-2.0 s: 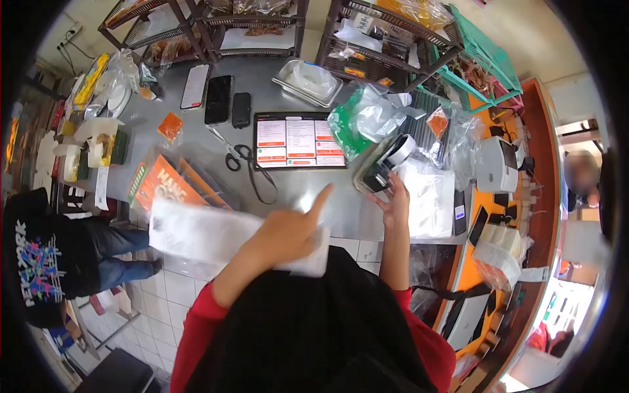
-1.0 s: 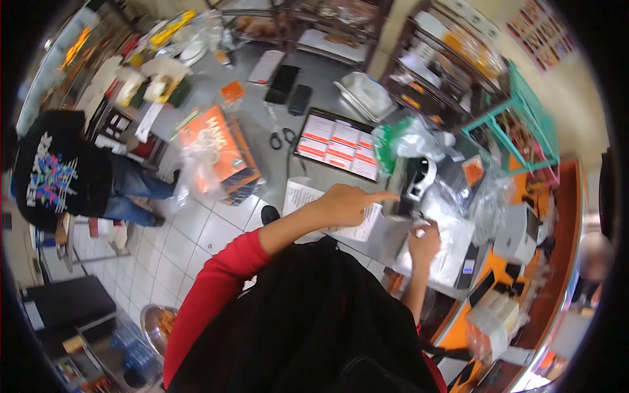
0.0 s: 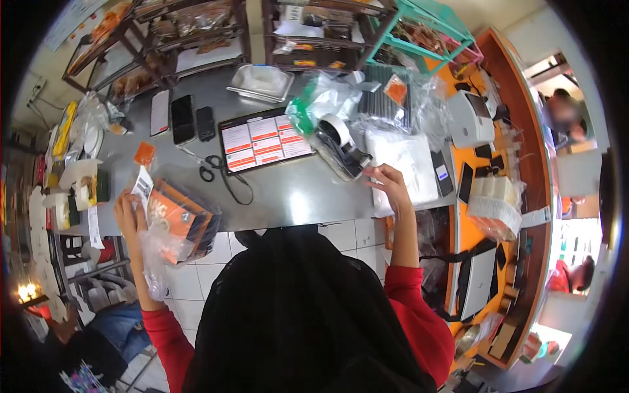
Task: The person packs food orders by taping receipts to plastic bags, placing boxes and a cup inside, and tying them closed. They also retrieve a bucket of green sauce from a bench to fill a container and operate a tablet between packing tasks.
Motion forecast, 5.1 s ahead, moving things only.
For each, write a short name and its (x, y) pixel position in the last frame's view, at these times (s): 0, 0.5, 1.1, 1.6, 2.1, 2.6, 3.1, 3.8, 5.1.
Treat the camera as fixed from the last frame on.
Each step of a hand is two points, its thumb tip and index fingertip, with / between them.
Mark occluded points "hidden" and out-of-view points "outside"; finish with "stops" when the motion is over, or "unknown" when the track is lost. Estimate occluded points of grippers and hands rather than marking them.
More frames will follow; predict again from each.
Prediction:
long white receipt: (141, 191) (140, 192) (143, 206) (143, 202) (137, 211) (137, 211) (137, 211) (154, 216) (144, 214)
clear plastic bag of food boxes: (179, 222) (179, 222) (164, 216) (170, 214) (171, 223) (171, 223) (171, 223) (173, 220) (139, 219)
left hand: (137, 205)/(132, 192) (139, 205)/(134, 196) (146, 212)/(130, 191) (141, 222)/(124, 200) (328, 198)/(322, 176) (361, 175)/(349, 164) (112, 226)/(97, 214) (137, 239)/(117, 189) (151, 253)/(139, 220)
right hand: (376, 170)/(374, 176) (374, 170)/(376, 170) (128, 188)/(144, 177) (175, 185)/(184, 180) (365, 149)/(360, 153) (374, 174)/(377, 174) (346, 179)/(344, 176) (193, 255)/(198, 223) (176, 265)/(176, 264)

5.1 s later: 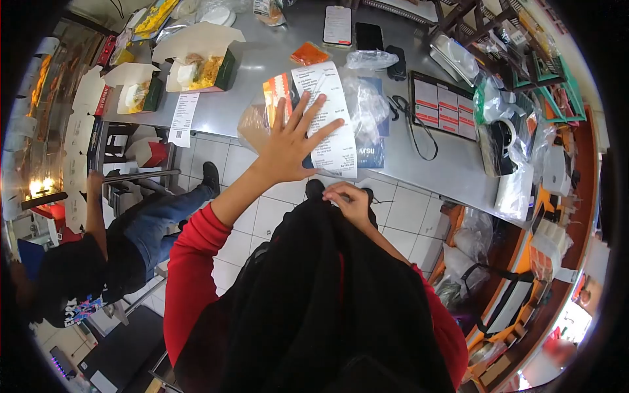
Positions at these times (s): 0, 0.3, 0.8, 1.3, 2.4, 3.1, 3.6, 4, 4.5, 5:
long white receipt: (326, 120) (324, 121) (322, 123) (319, 122) (325, 110) (278, 112) (303, 89) (315, 97) (304, 107) (494, 175)
clear plastic bag of food boxes: (319, 123) (324, 122) (327, 120) (326, 120) (335, 103) (320, 117) (349, 96) (343, 97) (342, 105) (510, 188)
left hand: (319, 172)/(342, 124) (324, 176)/(342, 128) (331, 171)/(339, 139) (247, 105)/(241, 108) (241, 117)/(244, 141) (250, 102)/(263, 90) (275, 101)/(284, 89) (271, 111)/(270, 92) (239, 99)/(257, 84) (443, 116)/(432, 97)
right hand: (329, 195)/(329, 194) (328, 173)/(324, 175) (329, 171)/(334, 169) (410, 134)/(408, 130) (395, 176)/(401, 108) (455, 104)/(457, 98) (390, 103)/(404, 82) (374, 88)/(381, 76) (363, 120)/(362, 116) (567, 227)/(568, 223)

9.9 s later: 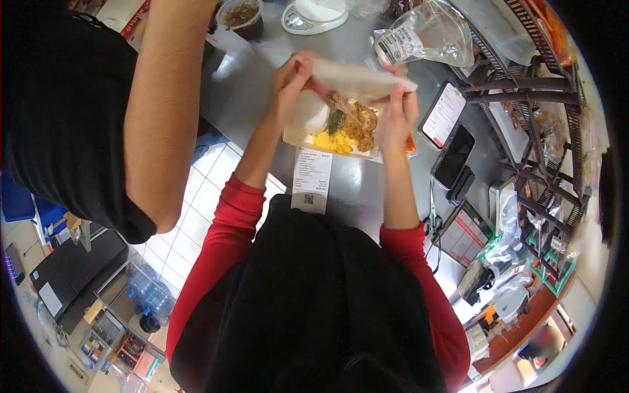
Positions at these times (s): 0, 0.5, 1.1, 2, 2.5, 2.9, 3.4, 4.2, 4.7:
red cardboard meal box: (337, 122) (335, 123) (341, 128) (388, 185) (414, 244) (429, 286) (441, 328) (336, 138) (326, 123)
left hand: (308, 61)/(319, 54) (290, 87)/(304, 64) (301, 161)/(305, 102) (325, 165)/(345, 124) (455, 312)/(471, 306) (459, 313)/(469, 310) (461, 314)/(472, 311) (320, 152)/(320, 106) (249, 115)/(231, 75)
right hand: (396, 83)/(400, 67) (402, 110)/(400, 82) (358, 161)/(378, 126) (390, 232)/(398, 206) (467, 310)/(481, 313) (474, 311)/(469, 307) (446, 319)/(445, 316) (329, 160)/(335, 140) (339, 149)/(362, 116)

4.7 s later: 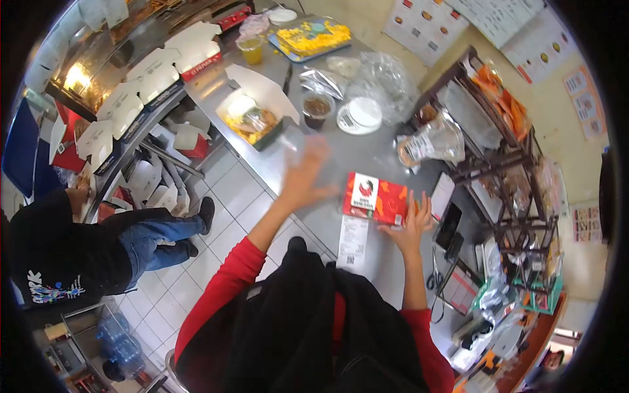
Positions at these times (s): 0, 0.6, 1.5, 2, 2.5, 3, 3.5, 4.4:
red cardboard meal box: (375, 199) (378, 216) stops
red cardboard meal box: (250, 119) (272, 147) (392, 197) (388, 198) (391, 195) (392, 194) (392, 195) (449, 252)
left hand: (330, 186)/(325, 153) (249, 139)/(236, 126) (386, 162)/(382, 144) (383, 144)/(384, 132) (358, 168)/(377, 149) (375, 204)/(371, 163) (370, 220)/(386, 181) (450, 287)/(456, 282)
right hand: (383, 217)/(404, 193) (298, 151)/(302, 161) (441, 179)/(442, 176) (434, 162)/(432, 153) (433, 191)/(431, 171) (412, 205)/(422, 178) (393, 225)/(391, 192) (471, 322)/(474, 320)

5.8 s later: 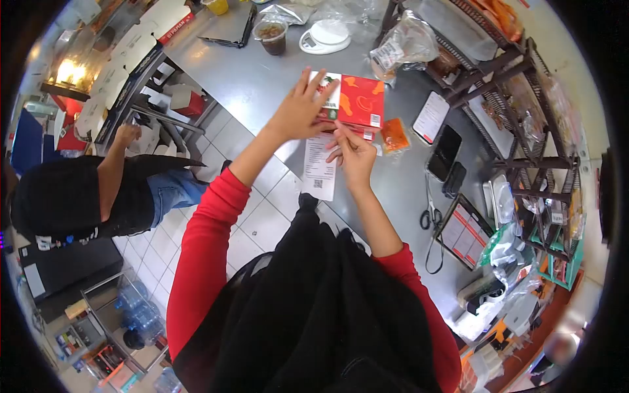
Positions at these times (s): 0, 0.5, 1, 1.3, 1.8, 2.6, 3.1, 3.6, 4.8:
red cardboard meal box: (350, 131) (350, 131) (338, 134) (336, 135) (339, 167) hidden hidden hidden hidden
red cardboard meal box: (346, 101) (338, 93) (341, 99) (342, 101) (352, 143) (394, 201) (392, 219) (385, 218) (385, 218)
white receipt with QR code: (319, 168) (319, 168) (319, 168) (316, 162) (429, 225) (425, 237) (423, 218) (462, 229) (395, 199)
left hand: (330, 127)/(337, 82) (323, 120)/(318, 77) (307, 93)/(303, 97) (319, 87)/(321, 100) (330, 134)/(323, 123) (367, 235)/(397, 227) (373, 215)/(394, 202) (459, 261)/(472, 257) (414, 212)/(431, 194)
right hand: (340, 134)/(337, 124) (348, 125)/(356, 89) (361, 150)/(379, 145) (324, 159)/(332, 161) (406, 243)/(421, 235) (431, 227)/(442, 227) (415, 226)/(422, 231) (483, 308)/(483, 314) (454, 256)/(453, 265)

